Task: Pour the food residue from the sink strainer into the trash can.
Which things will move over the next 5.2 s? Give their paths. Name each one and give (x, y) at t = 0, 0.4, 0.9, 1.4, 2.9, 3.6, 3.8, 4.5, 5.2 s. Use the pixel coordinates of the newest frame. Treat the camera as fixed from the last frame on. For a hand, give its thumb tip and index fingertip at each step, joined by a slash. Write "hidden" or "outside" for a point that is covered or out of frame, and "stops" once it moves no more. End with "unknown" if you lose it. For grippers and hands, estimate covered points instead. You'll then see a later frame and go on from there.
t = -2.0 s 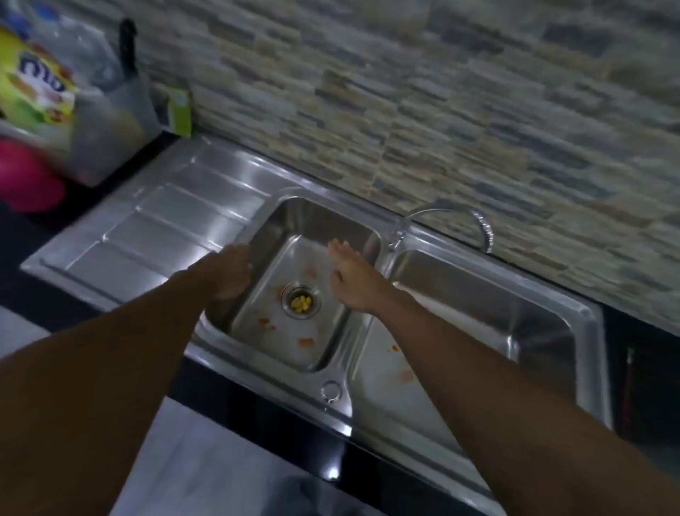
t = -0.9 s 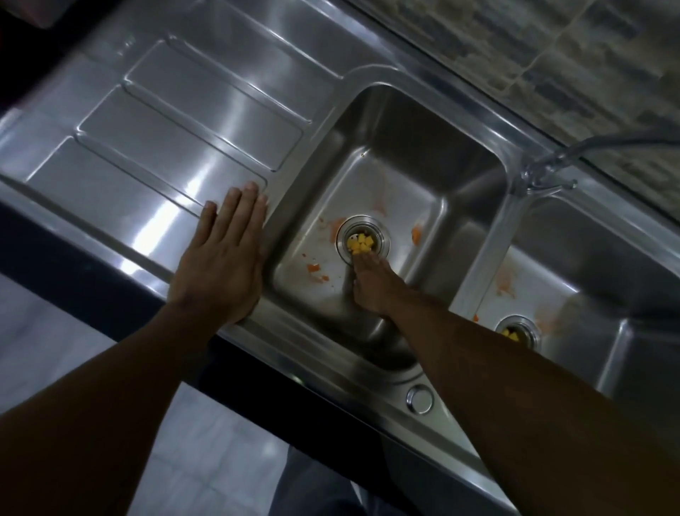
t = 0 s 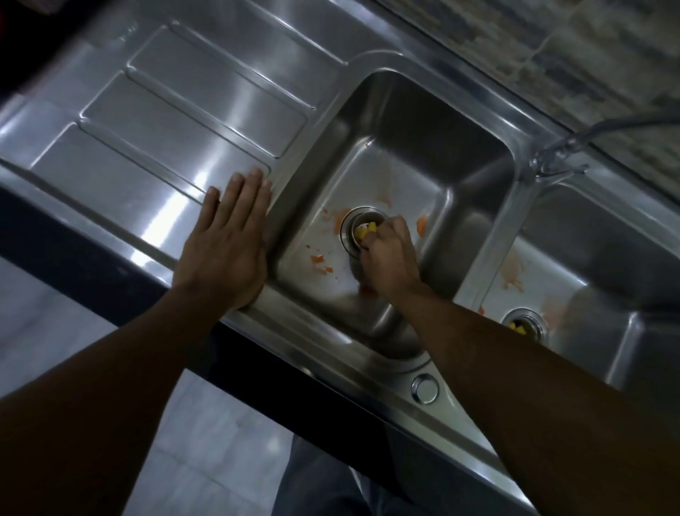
small metal sink strainer: (368, 231) (396, 253) (554, 292) (494, 332) (483, 337) stops
small metal sink strainer: (521, 329) (521, 329) (521, 329) (521, 329) (522, 334) (532, 353) (542, 370) (536, 378) (544, 383)
left hand: (269, 235)/(264, 183) (286, 244)/(275, 192) (493, 331)/(493, 284) (508, 293)/(512, 251) (514, 292)/(513, 248) (516, 293)/(516, 249) (517, 294)/(516, 250) (511, 293)/(510, 250) (556, 439)/(540, 389)
right hand: (362, 251)/(367, 238) (393, 285)/(397, 264) (542, 315)/(581, 267) (489, 353)/(513, 316) (521, 359)/(523, 344) (527, 367)/(544, 347) (532, 378)/(560, 351) (524, 390)/(563, 356) outside

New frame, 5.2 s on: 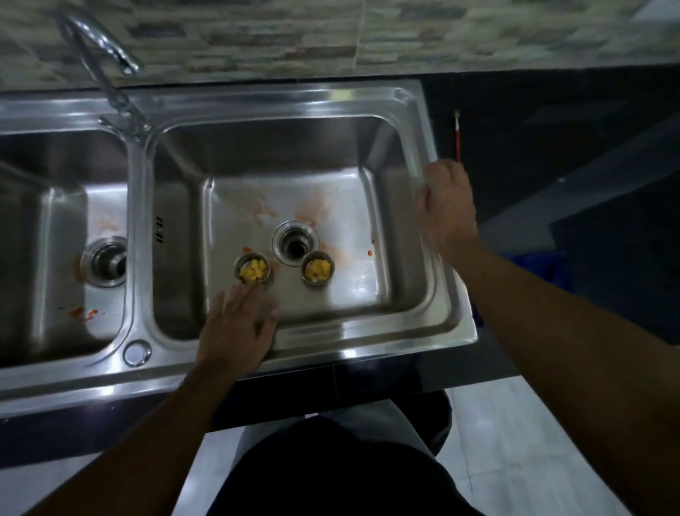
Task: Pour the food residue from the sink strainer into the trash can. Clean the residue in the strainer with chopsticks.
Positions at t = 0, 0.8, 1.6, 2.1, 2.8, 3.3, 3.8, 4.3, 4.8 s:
small metal sink strainer: (253, 269) (253, 269) (253, 270) (262, 271) (272, 297) (462, 368) (440, 425) (417, 412) (416, 408)
thin red-handled brush: (458, 160) (355, 186) (216, 280) (240, 285) (351, 394) outside outside (517, 505) (490, 480)
left hand: (273, 311)/(260, 283) (261, 314)/(259, 303) (239, 292)/(232, 263) (261, 290)/(251, 251) (285, 335)/(267, 281) (480, 433)/(496, 366) (447, 463)/(462, 415) (419, 435)/(436, 400) (418, 428)/(432, 400)
right hand: (429, 189)/(428, 170) (380, 202)/(360, 182) (275, 296)/(267, 287) (286, 313)/(283, 287) (340, 335)/(339, 307) (532, 476)/(545, 453) (507, 487)/(511, 468) (479, 475)/(479, 464) (456, 456)/(455, 448)

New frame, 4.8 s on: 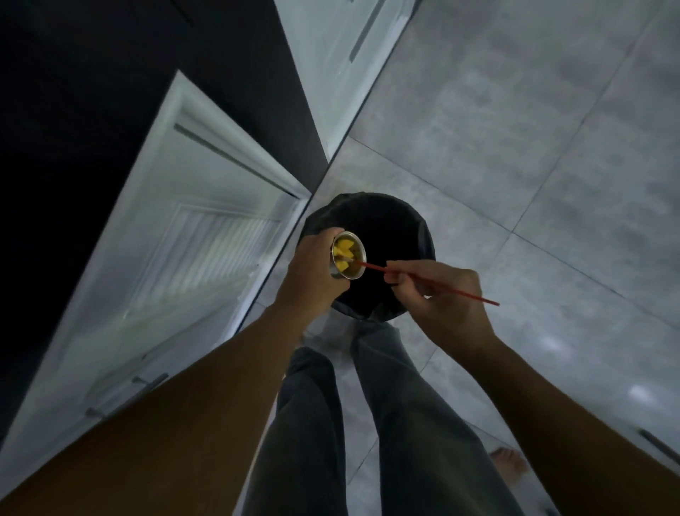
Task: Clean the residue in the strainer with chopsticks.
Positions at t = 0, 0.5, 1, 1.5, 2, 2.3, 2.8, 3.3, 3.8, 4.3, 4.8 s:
small metal sink strainer: (346, 255) (360, 265) (353, 269) (347, 263) (354, 257) (354, 258) (352, 263) (347, 261) (358, 255) (357, 260) (363, 260)
thin red-handled brush: (423, 281) (433, 286) (421, 285) (428, 289) (418, 283) (419, 288) (426, 287) (421, 280) (431, 256) (441, 264) (435, 272)
left hand: (353, 279)/(340, 230) (363, 286)/(355, 237) (353, 291)/(351, 245) (348, 283)/(344, 237) (354, 277)/(352, 232) (356, 277)/(352, 232) (352, 282)/(349, 239) (347, 283)/(349, 241) (356, 276)/(358, 233) stops
right hand: (400, 273)/(392, 263) (403, 272)/(397, 263) (398, 274)/(392, 264) (401, 276)/(397, 266) (392, 269)/(385, 263) (388, 273)/(380, 266) (394, 274)/(387, 265) (395, 275)/(388, 271) (403, 249)/(398, 245) (410, 257)/(404, 253) (404, 267)/(399, 262)

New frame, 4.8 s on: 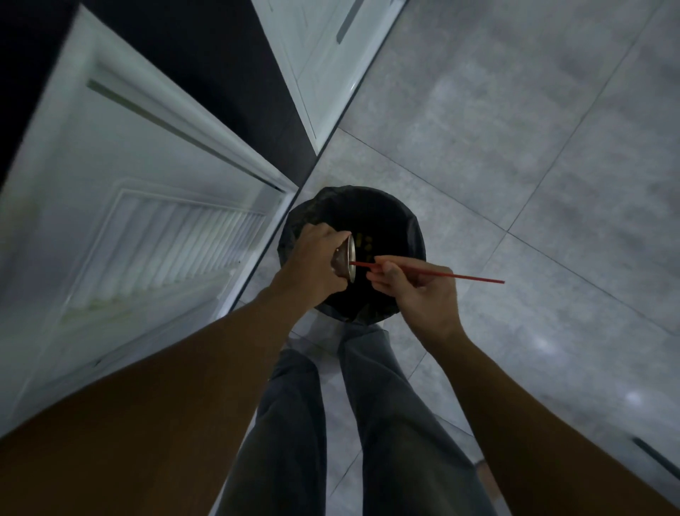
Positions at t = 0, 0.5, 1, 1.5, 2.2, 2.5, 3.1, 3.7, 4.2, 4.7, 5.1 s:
small metal sink strainer: (345, 259) (340, 264) (340, 264) (355, 273) hidden hidden outside outside outside stops
thin red-handled brush: (423, 272) (425, 285) (426, 280) (450, 275) hidden hidden outside outside outside outside hidden
left hand: (346, 281)/(345, 229) (345, 290)/(339, 235) (343, 288)/(343, 252) (355, 300)/(355, 249) unknown
right hand: (389, 266)/(384, 260) (393, 278)/(388, 270) (395, 274)/(388, 267) (414, 269)/(403, 263) unknown

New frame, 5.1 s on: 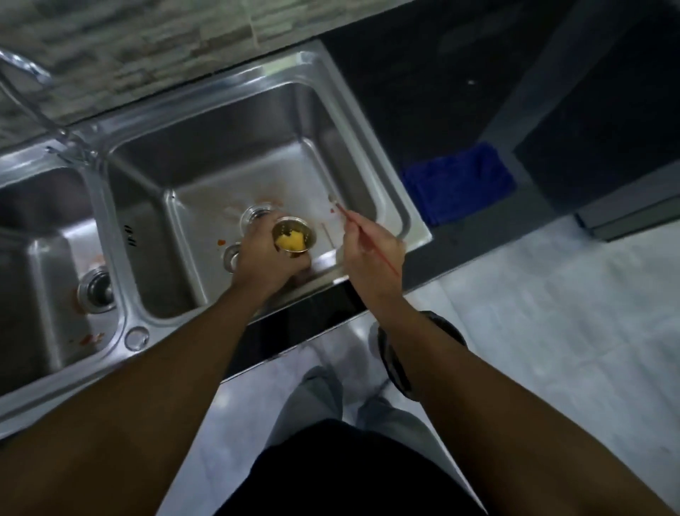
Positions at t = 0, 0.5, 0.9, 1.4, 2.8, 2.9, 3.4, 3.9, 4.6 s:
small metal sink strainer: (292, 236) (494, 305) (486, 342) (446, 346) (434, 351) (432, 351) (432, 349) (432, 356) (430, 357)
thin red-handled brush: (367, 237) (595, 331) (584, 405) (486, 381) (477, 388) (479, 391) (474, 392) (468, 392) (471, 401)
left hand: (310, 258)/(285, 215) (506, 341)/(493, 278) (484, 368)/(489, 325) (441, 361)/(448, 332) (427, 362)/(440, 339) (424, 361)/(437, 339) (425, 360)/(436, 337) (426, 365)/(437, 345) (423, 366)/(435, 350)
right hand: (356, 223)/(349, 214) (593, 307)/(590, 293) (565, 381)/(561, 370) (471, 361)/(466, 355) (468, 373)/(464, 367) (470, 375)/(466, 369) (466, 376)/(461, 370) (460, 376)/(459, 369) (461, 387)/(462, 379)

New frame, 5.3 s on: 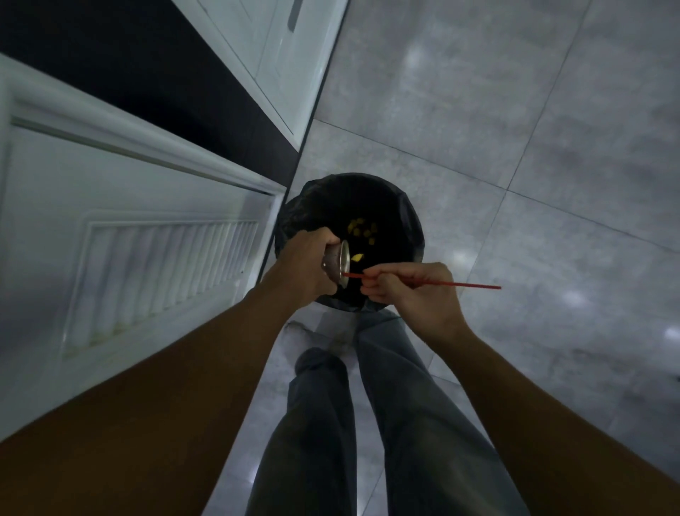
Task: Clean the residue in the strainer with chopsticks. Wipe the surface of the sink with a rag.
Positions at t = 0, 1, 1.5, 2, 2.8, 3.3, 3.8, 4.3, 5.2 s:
small metal sink strainer: (337, 263) (320, 270) hidden hidden outside outside outside stops
thin red-handled brush: (419, 282) (530, 269) hidden hidden outside outside outside hidden hidden
left hand: (335, 289)/(336, 243) (329, 320)/(322, 225) unknown
right hand: (385, 272)/(369, 269) (487, 256)/(462, 258) unknown

